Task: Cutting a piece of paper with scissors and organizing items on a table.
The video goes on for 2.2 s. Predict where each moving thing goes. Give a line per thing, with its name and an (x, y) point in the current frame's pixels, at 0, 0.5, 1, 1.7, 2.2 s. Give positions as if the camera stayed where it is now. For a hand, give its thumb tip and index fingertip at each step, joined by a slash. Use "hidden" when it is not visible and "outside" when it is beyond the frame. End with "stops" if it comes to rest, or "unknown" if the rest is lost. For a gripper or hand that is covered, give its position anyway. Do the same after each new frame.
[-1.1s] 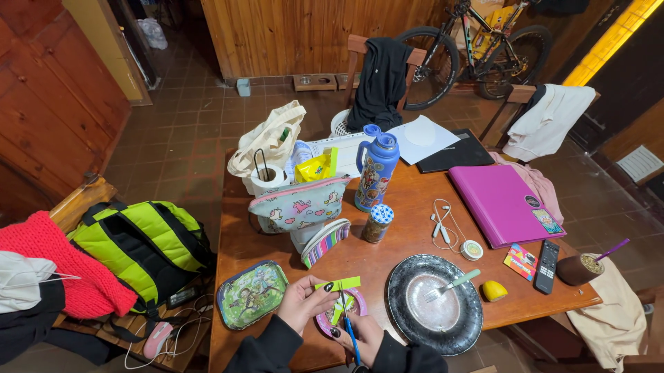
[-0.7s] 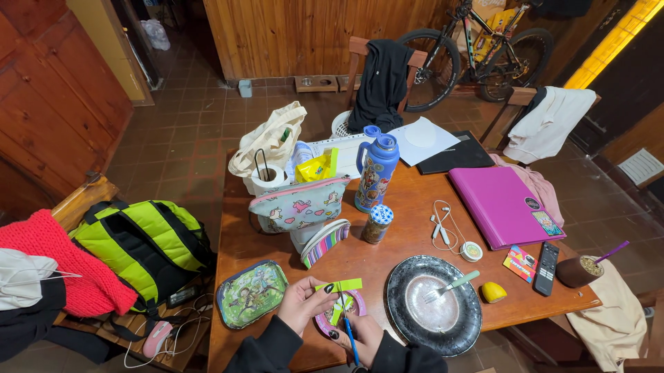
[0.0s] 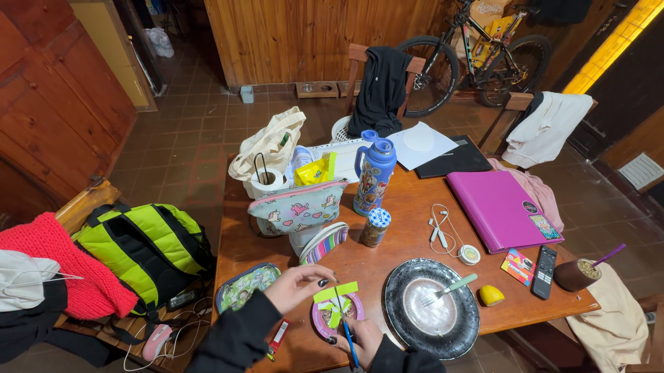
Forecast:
blue-handled scissors: (345, 328) (345, 326) (360, 322) (355, 253) (353, 251)
lime green paper strip: (336, 291) (348, 287) (352, 274) (331, 274) (329, 259)
small striped zipper pouch: (322, 243) (322, 243) (322, 243) (322, 243) (332, 254)
left hand: (321, 283)/(329, 274) (324, 294)/(343, 293) (330, 291)/(349, 283) (331, 280)/(327, 258) (323, 260)/(325, 254)
right hand: (331, 339)/(344, 335) (334, 341)/(345, 335) (351, 333)/(354, 327) (345, 251)/(344, 234) (349, 252)/(340, 233)

